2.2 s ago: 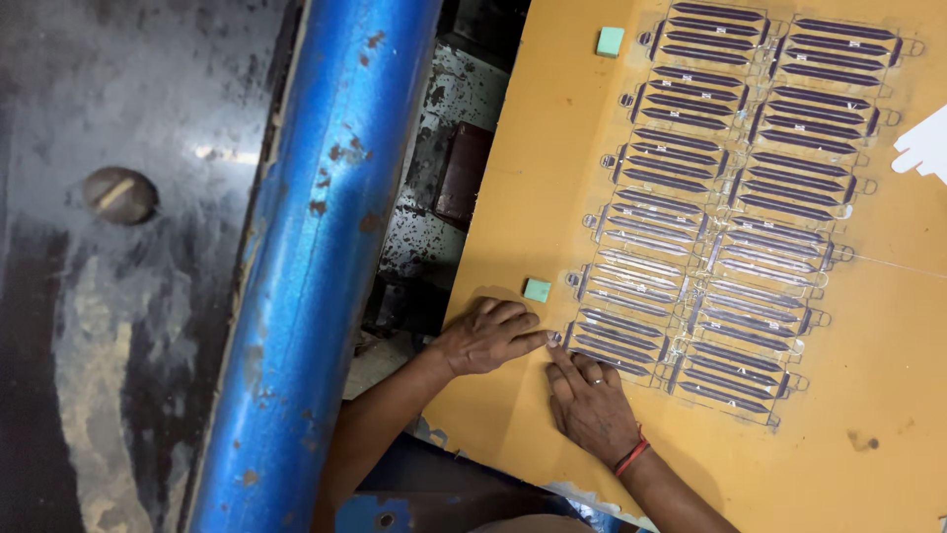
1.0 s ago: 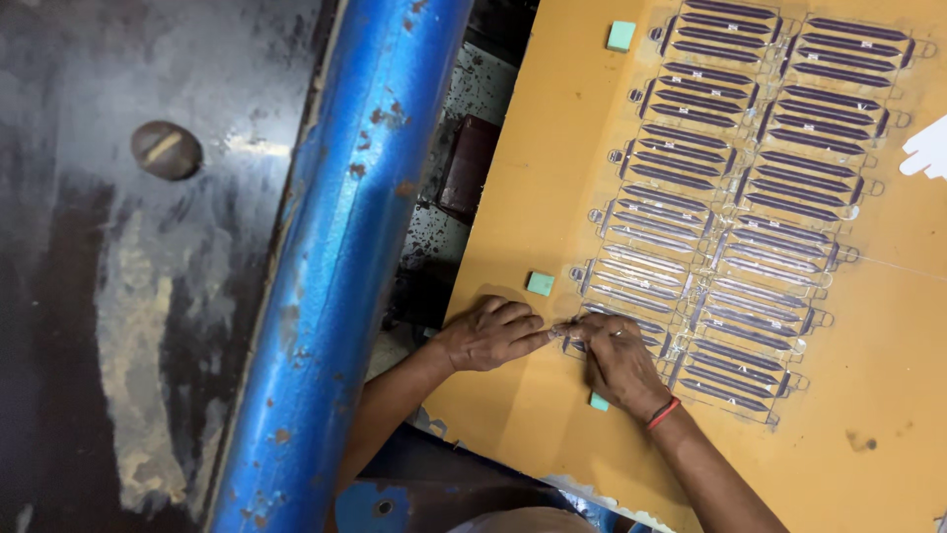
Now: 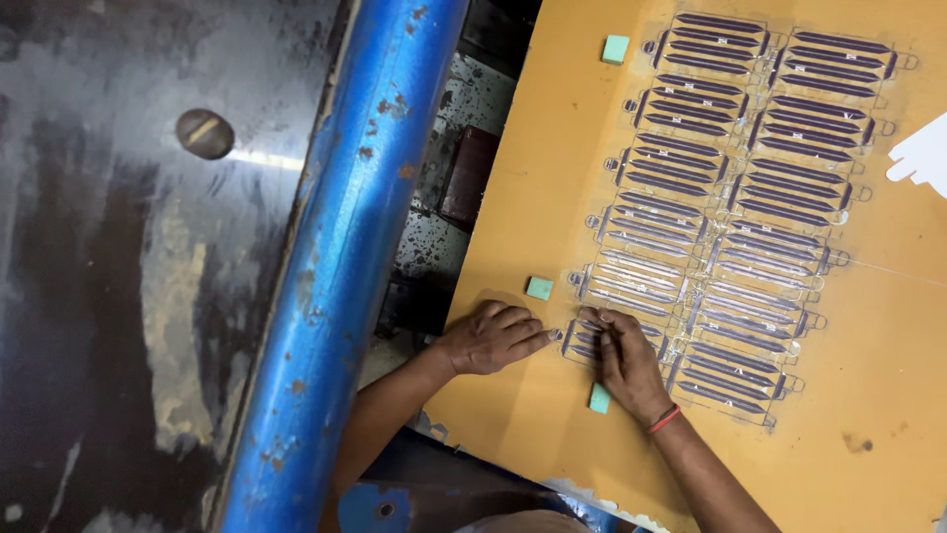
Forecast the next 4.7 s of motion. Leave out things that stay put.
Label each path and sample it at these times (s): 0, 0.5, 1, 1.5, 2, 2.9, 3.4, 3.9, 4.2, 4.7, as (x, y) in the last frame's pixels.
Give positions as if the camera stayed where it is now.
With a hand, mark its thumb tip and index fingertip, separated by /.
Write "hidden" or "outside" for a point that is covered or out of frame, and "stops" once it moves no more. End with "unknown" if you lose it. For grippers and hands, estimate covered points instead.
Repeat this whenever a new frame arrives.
left hand: (523, 347)/(547, 336) (519, 315)/(540, 298) (535, 296)/(529, 267) (677, 273)/(705, 239) (886, 231)/(944, 203) outside/(639, 483) outside/(704, 495) outside/(704, 481) outside/(725, 501) outside/(784, 522)
right hand: (604, 335)/(599, 314) (661, 347)/(666, 334) outside outside outside outside outside/(688, 531) (746, 531)/(748, 500) outside outside/(803, 520)

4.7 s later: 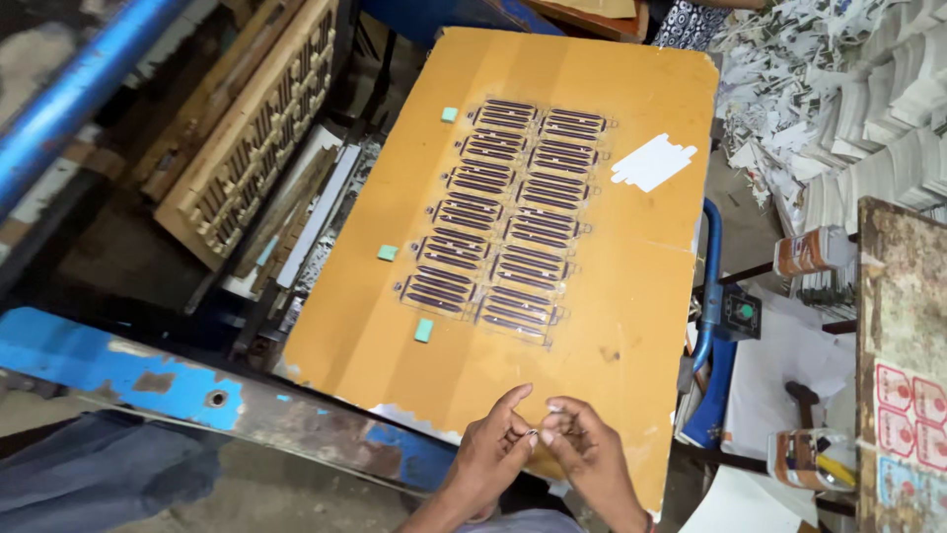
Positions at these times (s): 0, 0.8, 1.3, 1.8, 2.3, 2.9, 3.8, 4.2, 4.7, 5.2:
small dark patch on clear tape: (534, 432) (549, 345) (546, 323) (548, 322) (554, 324) stops
left hand: (531, 440)/(527, 387) (538, 376)/(533, 330) (530, 354)/(539, 335) stops
right hand: (549, 435)/(552, 405) (573, 352)/(568, 326) (562, 322)/(556, 294) (558, 320)/(554, 293) (560, 326)/(565, 322) stops

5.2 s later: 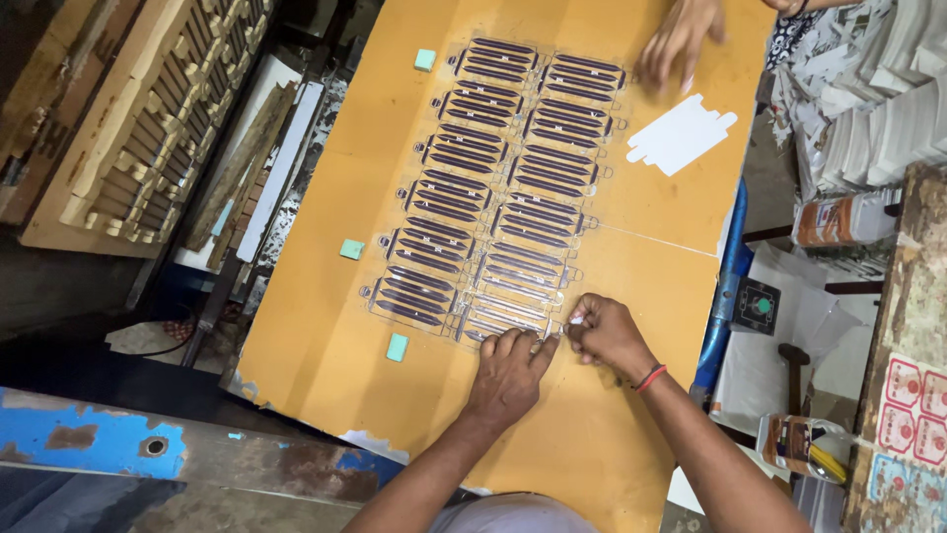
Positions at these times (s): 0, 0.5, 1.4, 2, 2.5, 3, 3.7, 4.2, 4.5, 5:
left hand: (533, 365)/(552, 338) (540, 365)/(523, 308) (532, 365)/(544, 343) (533, 364)/(543, 341) (528, 367)/(549, 338) (531, 368)/(549, 338) (534, 365)/(547, 339) (530, 367)/(545, 338) stops
right hand: (569, 328)/(575, 326) (576, 331)/(571, 313) (562, 325)/(550, 291) (562, 326)/(547, 292) (558, 324)/(549, 295) (560, 317)/(556, 296) (564, 311)/(558, 291) (598, 310)/(588, 302) (603, 306)/(592, 295) (587, 335)/(583, 324)

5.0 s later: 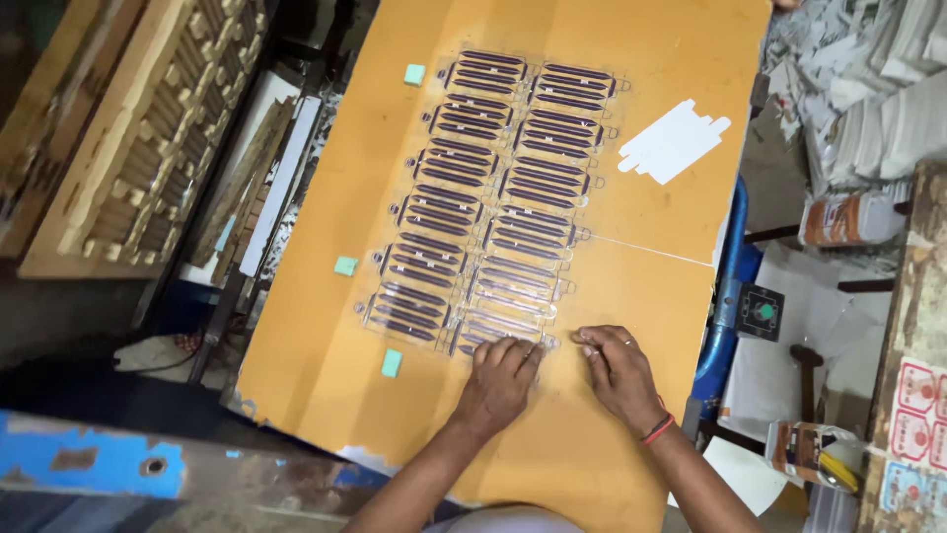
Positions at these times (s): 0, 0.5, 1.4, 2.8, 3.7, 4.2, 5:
left hand: (527, 372)/(540, 347) (527, 381)/(544, 352) (525, 378)/(538, 349) (525, 364)/(551, 342) (581, 241)/(601, 215) (603, 217)/(619, 194) (621, 271)/(601, 205)
right hand: (588, 348)/(584, 338) (590, 377)/(567, 365) (589, 384)/(563, 363) (602, 383)/(592, 371) (645, 204)/(665, 163) (656, 184)/(652, 162) (658, 252)/(623, 251)

